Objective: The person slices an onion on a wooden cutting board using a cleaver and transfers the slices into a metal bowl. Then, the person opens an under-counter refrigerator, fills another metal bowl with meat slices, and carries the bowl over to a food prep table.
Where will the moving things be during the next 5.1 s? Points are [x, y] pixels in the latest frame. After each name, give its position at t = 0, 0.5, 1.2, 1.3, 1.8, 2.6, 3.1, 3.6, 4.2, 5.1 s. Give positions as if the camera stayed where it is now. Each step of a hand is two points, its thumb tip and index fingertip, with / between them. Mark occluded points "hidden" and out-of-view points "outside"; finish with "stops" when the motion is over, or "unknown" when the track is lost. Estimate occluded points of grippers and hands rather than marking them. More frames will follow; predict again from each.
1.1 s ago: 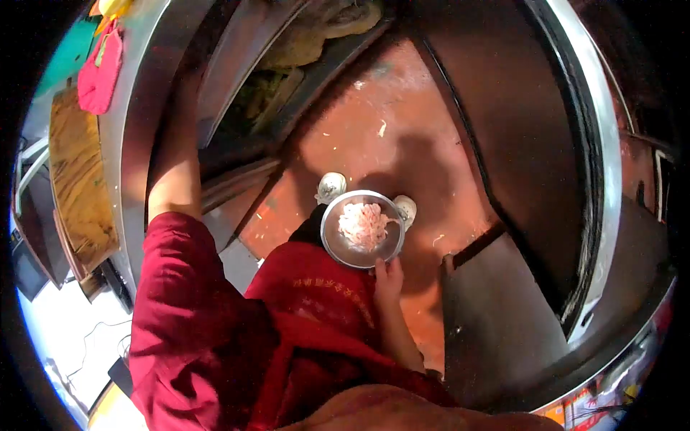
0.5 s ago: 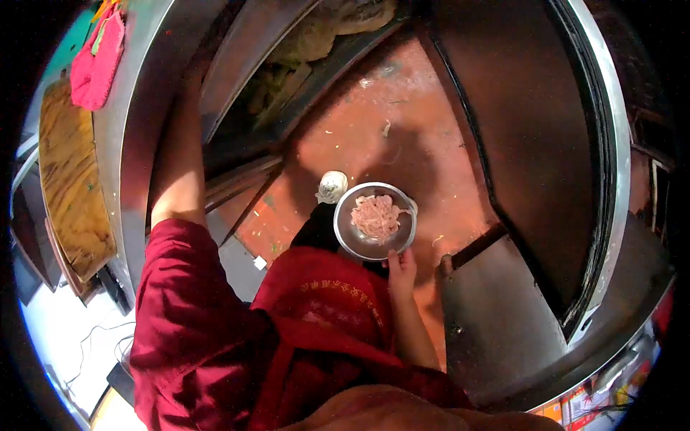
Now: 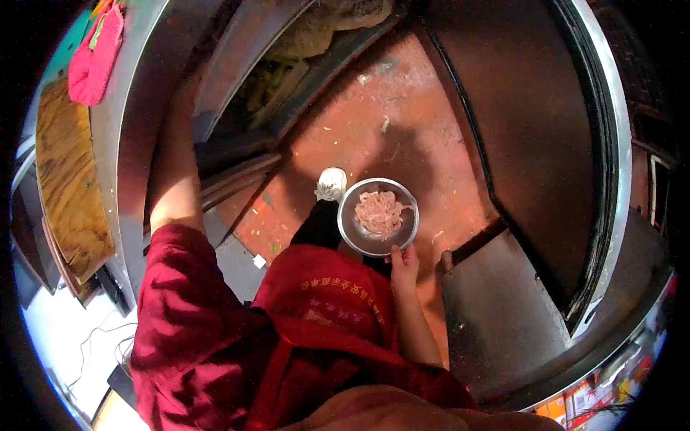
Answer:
metal bowl of meat slices: [378, 217] [378, 217] [376, 215] [376, 215] [386, 273] outside outside outside hidden hidden
steel refrigerator door: [536, 149] [536, 149] [536, 149] [536, 149] [536, 149] [536, 149] [524, 115] [317, 96] [343, 66] [343, 66]
left hand: [199, 72]/[199, 61] [198, 74]/[196, 64] [177, 104]/[171, 101] [184, 116]/[178, 108] [348, 390]/[407, 341] unknown
right hand: [394, 245]/[395, 241] [394, 247]/[394, 243] [393, 245]/[393, 239] [393, 245]/[393, 239] [411, 289]/[414, 265] outside outside outside unknown

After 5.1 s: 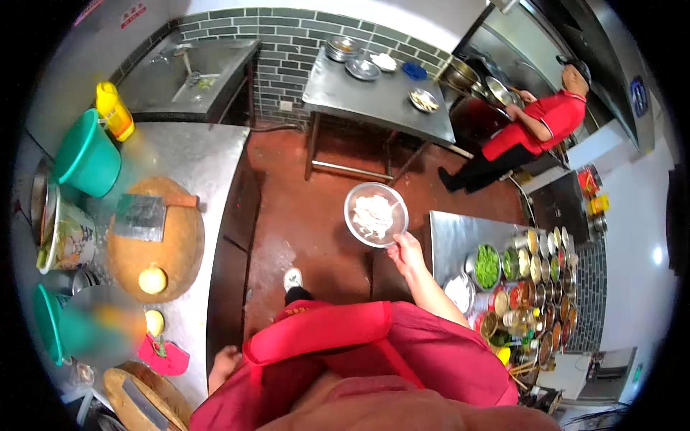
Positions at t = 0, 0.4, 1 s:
metal bowl of meat slices: [375, 214] [375, 141] [384, 90]
left hand: [234, 346]/[232, 340] [232, 186]/[232, 178] [247, 111]/[245, 114]
right hand: [395, 235]/[392, 230] [389, 161]/[388, 160] [367, 106]/[363, 109]

